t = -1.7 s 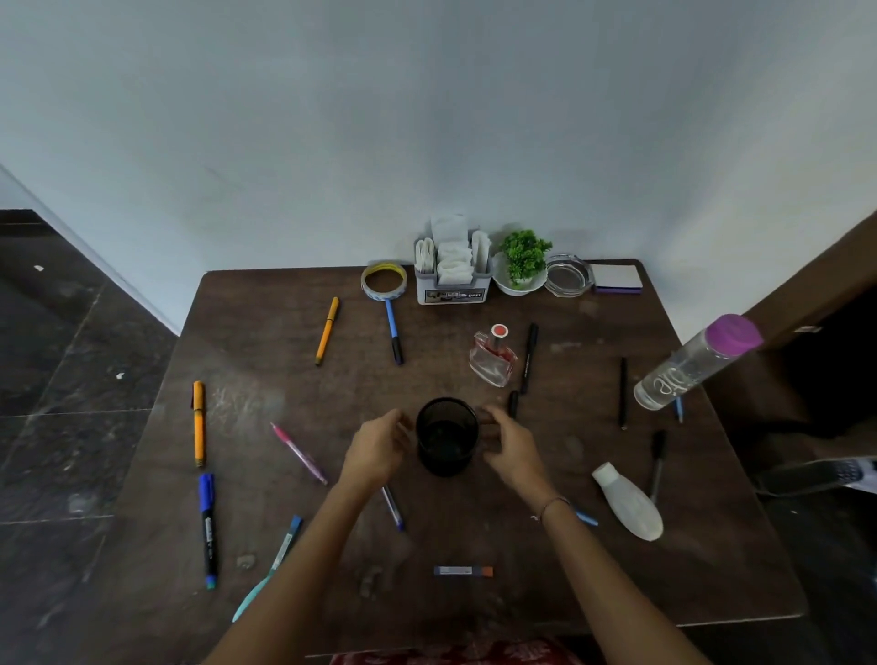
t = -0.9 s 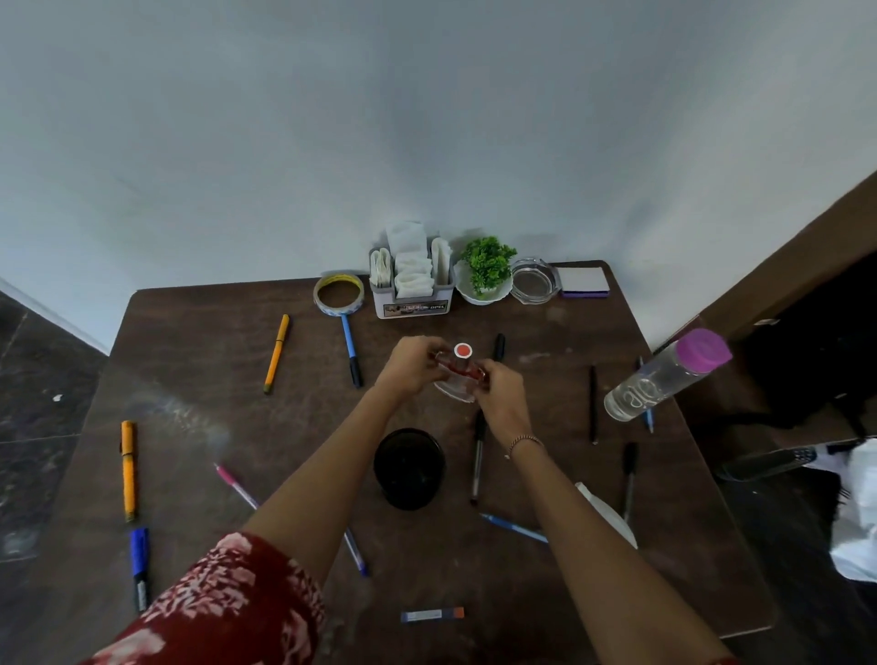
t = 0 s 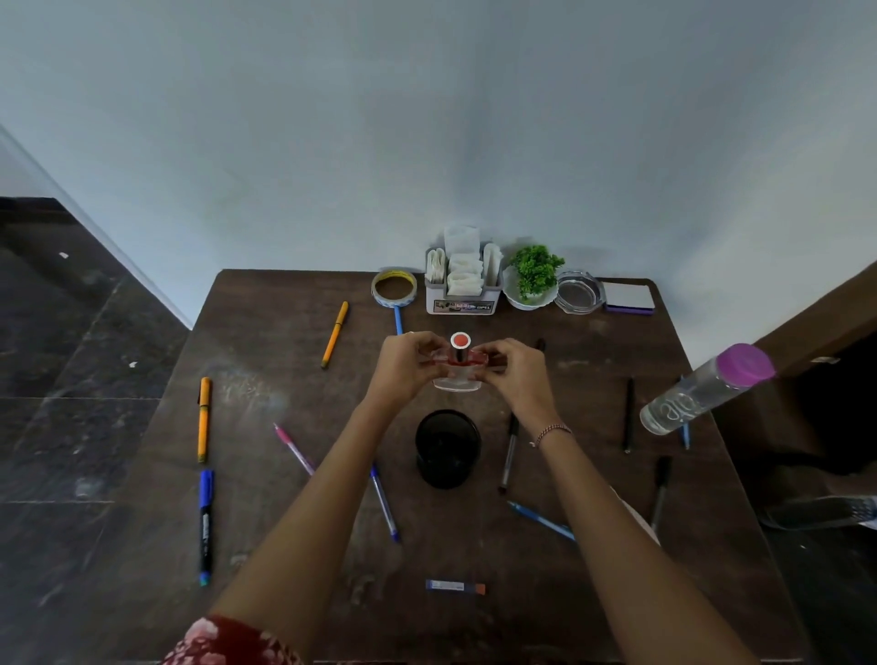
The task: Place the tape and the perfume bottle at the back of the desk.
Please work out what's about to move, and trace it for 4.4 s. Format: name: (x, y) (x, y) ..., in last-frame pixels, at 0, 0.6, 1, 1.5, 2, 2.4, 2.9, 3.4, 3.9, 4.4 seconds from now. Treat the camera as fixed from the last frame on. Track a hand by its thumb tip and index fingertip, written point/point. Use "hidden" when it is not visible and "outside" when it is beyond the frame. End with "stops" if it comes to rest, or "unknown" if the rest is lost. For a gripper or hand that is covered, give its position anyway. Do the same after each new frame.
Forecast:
clear perfume bottle with red trim: (459, 367) (455, 381) (453, 378) (422, 342) (361, 285) (348, 269) (354, 271) stops
left hand: (449, 375)/(446, 352) (443, 387)/(444, 371) (441, 382)/(439, 369) (405, 347)/(408, 327) (344, 290)/(346, 275) (333, 274)/(337, 261) (345, 275)/(343, 260) (335, 267)/(328, 237) (324, 260)/(317, 236) (350, 310)/(349, 284)
right hand: (469, 377)/(476, 354) (470, 388)/(472, 368) (470, 384)/(471, 364) (437, 348)/(438, 327) (373, 283)/(372, 270) (360, 269)/(360, 259) (363, 265)/(366, 256) (373, 259)/(376, 241) (381, 259)/(380, 239) (404, 304)/(403, 281)

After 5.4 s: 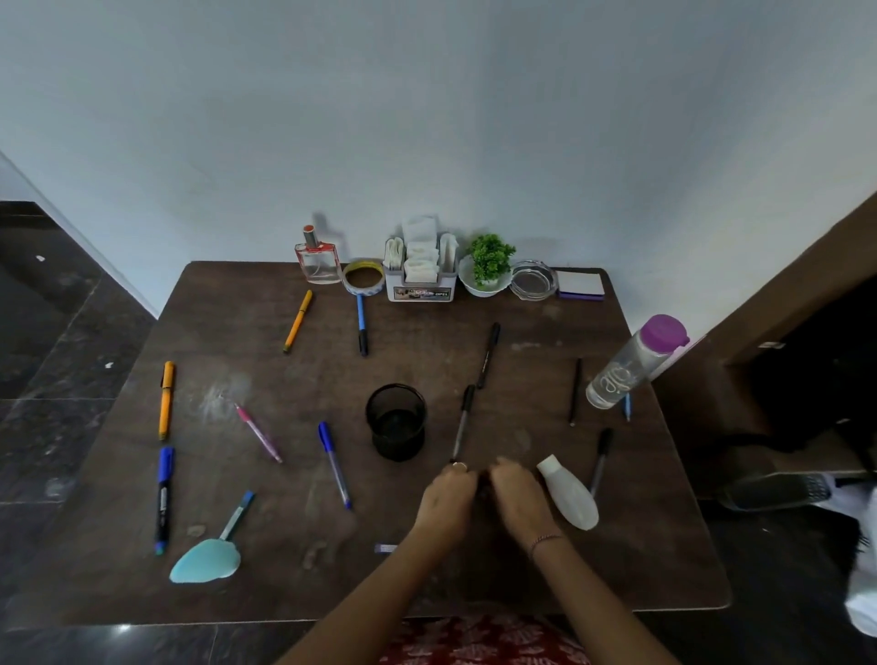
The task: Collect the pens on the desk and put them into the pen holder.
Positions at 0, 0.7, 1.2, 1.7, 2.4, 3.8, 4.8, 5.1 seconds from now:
light blue pen: hidden (481, 443) (393, 394) (388, 413) (388, 398) stops
clear pen with black cap: (462, 425) (462, 425) (462, 425) (462, 425) hidden (458, 373) (394, 411) (385, 409)
left hand: (476, 490)/(479, 480) (456, 406)/(460, 380) (387, 364)/(386, 351) (383, 387)/(384, 381) (468, 395)/(473, 381) (453, 371)/(454, 359) (388, 415)/(388, 408) (379, 407)/(377, 403)
right hand: (492, 477)/(485, 470) (467, 424)/(468, 409) (391, 377)/(390, 362) (394, 398)/(388, 382) (483, 393)/(480, 387) (457, 382)/(460, 374) (399, 411)/(392, 394) (395, 402)/(383, 391)

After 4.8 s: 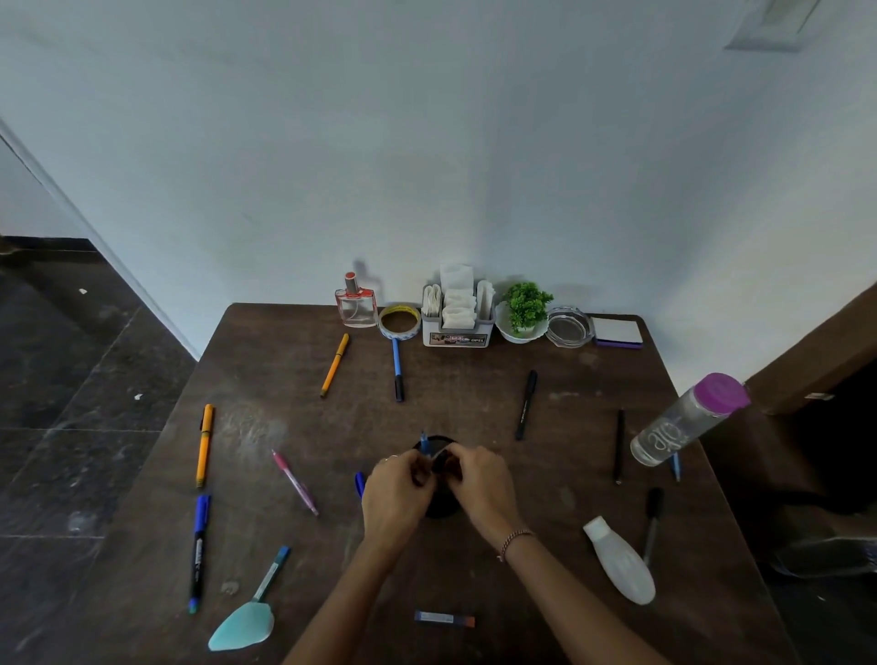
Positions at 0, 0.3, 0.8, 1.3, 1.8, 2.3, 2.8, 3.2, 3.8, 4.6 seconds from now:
clear pen with black cap: (438, 466) (428, 463) (418, 453) stops
black marker pen: (526, 404) (526, 404) (526, 404) (526, 404) (526, 404) (527, 406) (524, 403) (506, 402) (448, 415) (416, 444)
left hand: (432, 471)/(432, 463) (423, 462)/(420, 457) (419, 459)/(409, 474) (467, 423)/(461, 433) (515, 403)/(526, 408) (524, 422)/(528, 420) (518, 409)/(523, 410) (502, 395)/(498, 391) (443, 429)/(446, 414) (412, 450)/(416, 449)
right hand: (444, 467)/(437, 448) (440, 458)/(427, 444) (429, 456)/(423, 449) (470, 425)/(471, 425) (539, 414)/(533, 412) (524, 428)/(526, 425) (524, 425)/(525, 418) (509, 427)/(507, 416) (447, 405)/(446, 372) (427, 451)/(410, 428)

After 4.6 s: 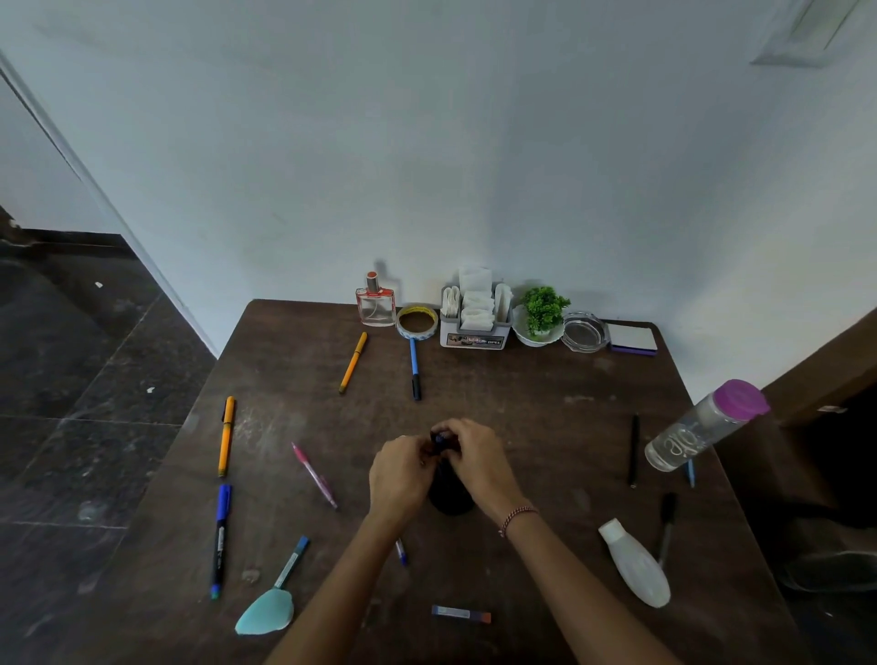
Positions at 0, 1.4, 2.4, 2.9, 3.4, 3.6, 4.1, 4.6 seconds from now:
clear pen with blue cap: (400, 550) (386, 519) (464, 483) (488, 448) (468, 439) (464, 444) (456, 436) (454, 436)
left hand: (433, 446)/(436, 446) (375, 536)/(387, 530) (462, 490)/(466, 477) (484, 462)/(487, 452) (459, 444)/(461, 430) (455, 441)/(457, 436) (456, 434)/(450, 417) (444, 528)/(440, 525)
right hand: (449, 448)/(432, 424) (397, 544)/(387, 530) (469, 479)/(475, 448) (494, 440)/(483, 421) (475, 438)/(463, 423) (473, 446)/(461, 437) (476, 439)/(468, 410) (497, 525)/(492, 515)

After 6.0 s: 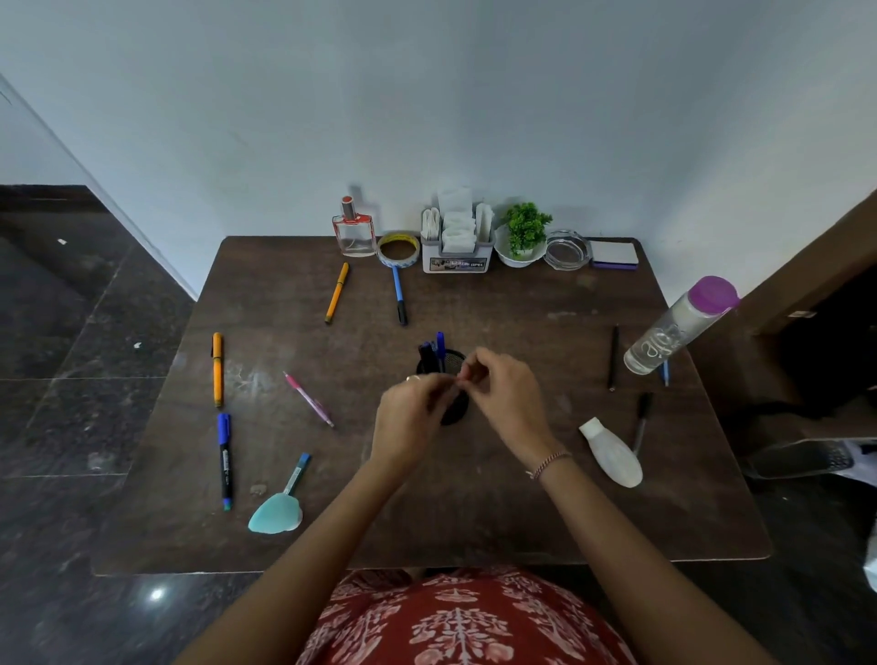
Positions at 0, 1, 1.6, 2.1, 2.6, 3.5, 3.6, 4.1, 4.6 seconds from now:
pencil lead case with orange cap: (459, 383) (430, 377) (429, 384) stops
pink pen: (310, 399) (310, 399) (310, 399) (310, 399) (317, 392) (396, 332) (416, 335) (462, 349) (459, 353)
left hand: (453, 389)/(455, 377) (425, 375)/(422, 380) (328, 369)/(329, 377) (311, 407)/(321, 409) (321, 411)/(325, 404) (397, 335)/(393, 325) (415, 337)/(413, 324) (455, 334)/(453, 320) (450, 355)/(451, 348)
right hand: (460, 383)/(461, 377) (435, 389)/(430, 363) (365, 358)/(354, 353) (337, 405)/(334, 406) (329, 407)/(331, 401) (406, 302)/(407, 288) (407, 296)/(409, 278) (456, 322)/(446, 318) (464, 352)/(456, 336)

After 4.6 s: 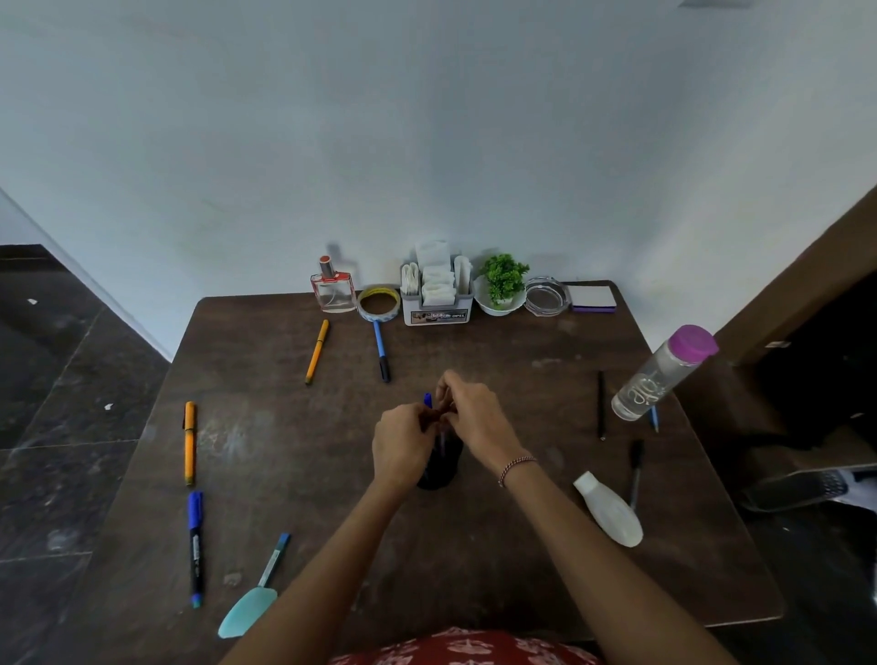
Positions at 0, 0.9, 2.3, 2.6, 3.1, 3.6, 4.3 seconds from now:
clear pen with black cap: (636, 473) (636, 473) (645, 478) (653, 467) (583, 451) (488, 426) (442, 419)
left hand: (435, 418)/(436, 410) (464, 405)/(464, 403) (645, 444)/(661, 470) (647, 459)/(663, 461) (581, 439)/(572, 440) (482, 419)/(477, 408) (443, 413)/(435, 399)
right hand: (449, 415)/(439, 400) (492, 405)/(490, 392) (653, 485)/(643, 475) (655, 471)/(648, 462) (585, 454)/(579, 440) (480, 388)/(477, 362) (449, 411)/(437, 398)

